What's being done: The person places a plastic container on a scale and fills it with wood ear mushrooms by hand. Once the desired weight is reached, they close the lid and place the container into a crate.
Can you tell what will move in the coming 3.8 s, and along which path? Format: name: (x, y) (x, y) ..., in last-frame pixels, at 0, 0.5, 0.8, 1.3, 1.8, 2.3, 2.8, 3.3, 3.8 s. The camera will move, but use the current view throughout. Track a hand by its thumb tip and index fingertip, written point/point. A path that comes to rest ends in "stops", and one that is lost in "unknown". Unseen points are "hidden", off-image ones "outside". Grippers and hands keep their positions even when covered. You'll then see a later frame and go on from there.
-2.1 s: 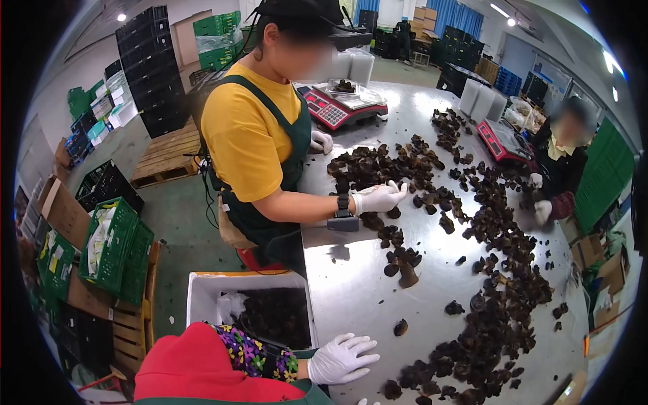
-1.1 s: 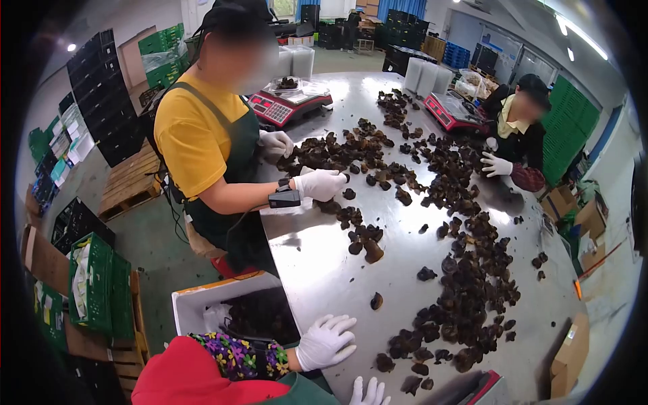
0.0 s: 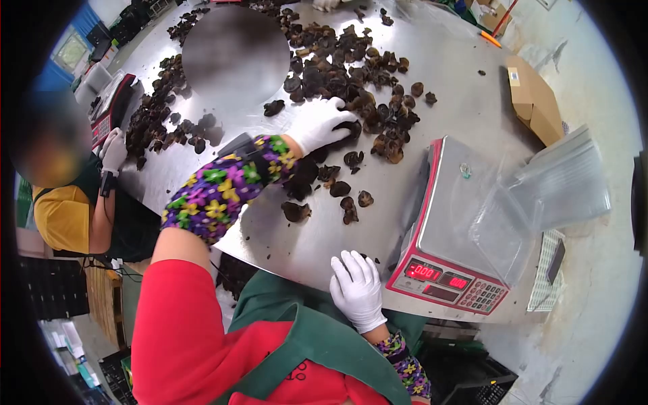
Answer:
handful of wood ear mushrooms: hidden hidden hidden hidden hidden hidden (257, 165) (278, 171) (296, 194)
left hand: (344, 133)/(353, 119) (264, 172)/(274, 153) (292, 148)/(299, 124) (264, 143)/(266, 130) (279, 133)/(280, 123) (286, 148)/(296, 136) (250, 193)/(232, 152) (281, 182)/(283, 159) (305, 222)/(315, 187)
right hand: (335, 278)/(336, 260) (480, 307)/(493, 286) (491, 273)/(497, 257) (365, 293)/(361, 277) (330, 276)/(323, 261) stops

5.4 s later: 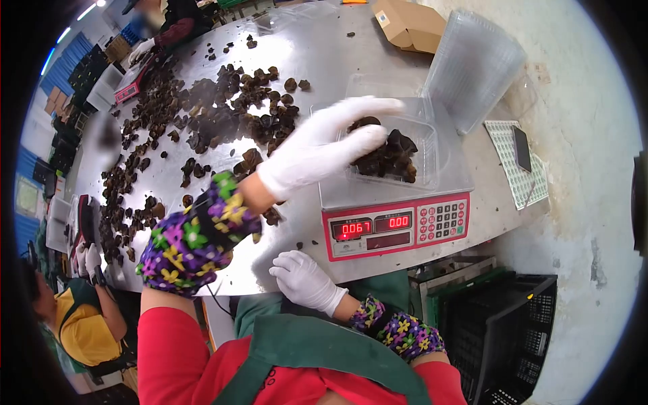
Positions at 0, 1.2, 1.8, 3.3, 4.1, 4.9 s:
handful of wood ear mushrooms: hidden (219, 230) (195, 184) hidden hidden hidden
handful of wood ear mushrooms: hidden (280, 146) (280, 146) (289, 142) (412, 139) (402, 141)
left hand: (374, 137)/(391, 114) (233, 240)/(213, 205) (206, 186)/(201, 169) (300, 156)/(300, 125) (409, 155)/(412, 146) (356, 157)/(361, 138)

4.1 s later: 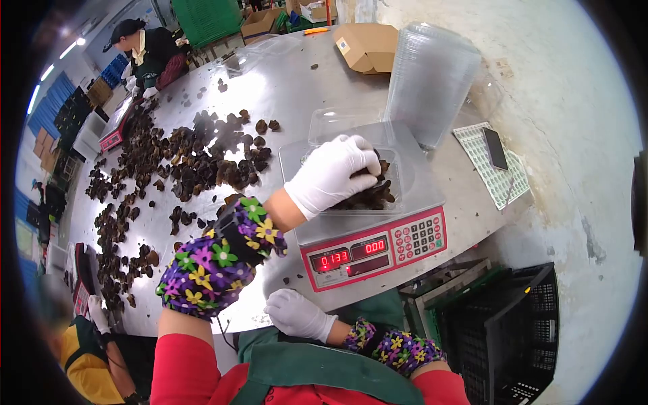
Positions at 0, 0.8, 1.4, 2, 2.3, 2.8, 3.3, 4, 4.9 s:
handful of wood ear mushrooms: hidden hidden hidden hidden hidden (257, 230) (277, 167) hidden hidden
left hand: (370, 184)/(373, 175) (323, 193)/(325, 175) (299, 176)/(301, 153) (333, 200)/(333, 163) (248, 207)/(247, 190) (256, 227)/(263, 217) (288, 165)/(298, 151) (315, 144)/(327, 134) (315, 189)/(316, 177)
right hand: (272, 317)/(274, 312) (272, 317)/(269, 311) (272, 317)/(271, 312) (273, 318)/(271, 312) (272, 317)/(270, 312) (273, 315)/(270, 311) (271, 317)/(274, 314) (272, 318)/(271, 314) (438, 196)/(433, 182)

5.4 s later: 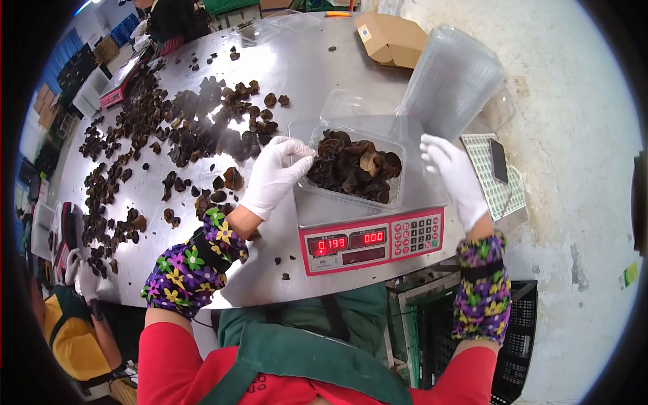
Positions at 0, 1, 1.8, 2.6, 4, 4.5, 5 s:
clear plastic clamshell container: (354, 164) (358, 163) (356, 173) (502, 326) hidden hidden hidden
clear plastic clamshell container: hidden hidden hidden hidden hidden (375, 119) (327, 157)
handful of wood ear mushrooms: hidden hidden hidden hidden (208, 204) (203, 210) (213, 220)
left hand: (308, 163)/(309, 156) (311, 181)/(310, 178) (308, 227)/(294, 217) (213, 250)/(208, 237) (188, 271)/(177, 266) (191, 225)/(183, 210) (204, 223)/(204, 215)
right hand: (428, 147)/(421, 142) (403, 188)/(403, 184) (412, 220)/(410, 201) (512, 332)/(505, 333) (500, 68)/(499, 65) (446, 157)/(445, 157) (424, 205)/(418, 197)

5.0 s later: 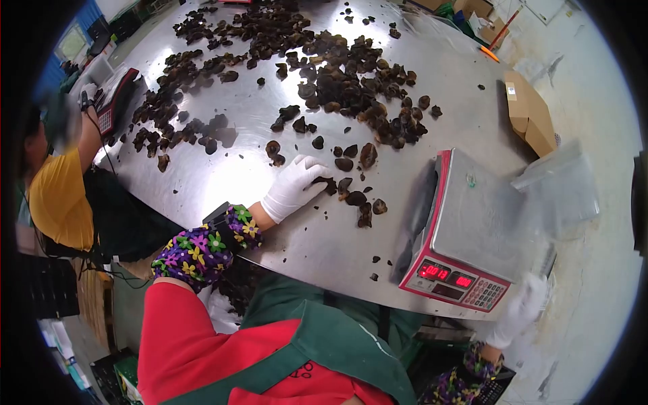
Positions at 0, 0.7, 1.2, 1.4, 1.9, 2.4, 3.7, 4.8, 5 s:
clear plastic clamshell container: (526, 231) (476, 218) stops
handful of wood ear mushrooms: (326, 183) (362, 147) (488, 220) (472, 217) (472, 217) (472, 217) (472, 217) hidden hidden
handful of wood ear mushrooms: hidden hidden (286, 121) (286, 121) (299, 134) (314, 118) (326, 134) (475, 213) (465, 207)
left hand: (322, 184)/(328, 177) (369, 150)/(372, 141) (490, 234)/(497, 216) (472, 223)/(481, 197) (314, 132)/(312, 118) (312, 129)/(312, 124) (337, 125)/(336, 121) (492, 230)/(510, 214) (377, 167)/(387, 149)
right hand: (524, 283)/(525, 276) (431, 286)/(432, 272) (469, 262)/(472, 251) (472, 271)/(477, 260) (356, 280)/(350, 271) (353, 272)/(345, 265) (351, 277)/(346, 267) stops

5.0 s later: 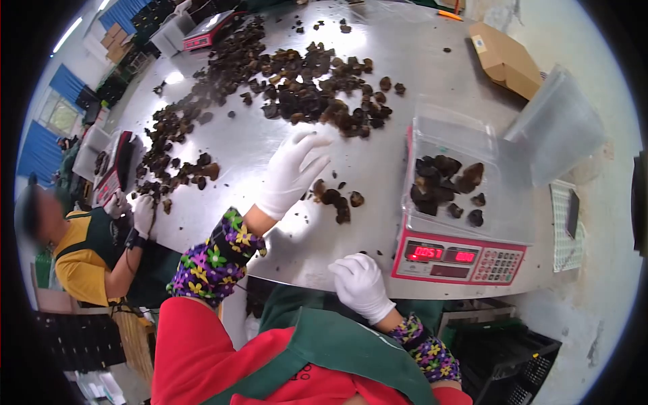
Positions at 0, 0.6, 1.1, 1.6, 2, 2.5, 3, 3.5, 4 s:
handful of wood ear mushrooms: (336, 199) (333, 198) (348, 209) (344, 201) (372, 159) (369, 175) (483, 188) hidden hidden
handful of wood ear mushrooms: hidden hidden hidden hidden hidden hidden hidden (324, 104) (349, 133)
left hand: (325, 161)/(329, 141) (317, 194)/(316, 178) (361, 229)/(356, 190) (350, 209)/(356, 197) (383, 162)/(384, 152) (376, 176)/(379, 170) (492, 222)/(495, 194) (329, 104)/(313, 86) (340, 138)/(336, 138)

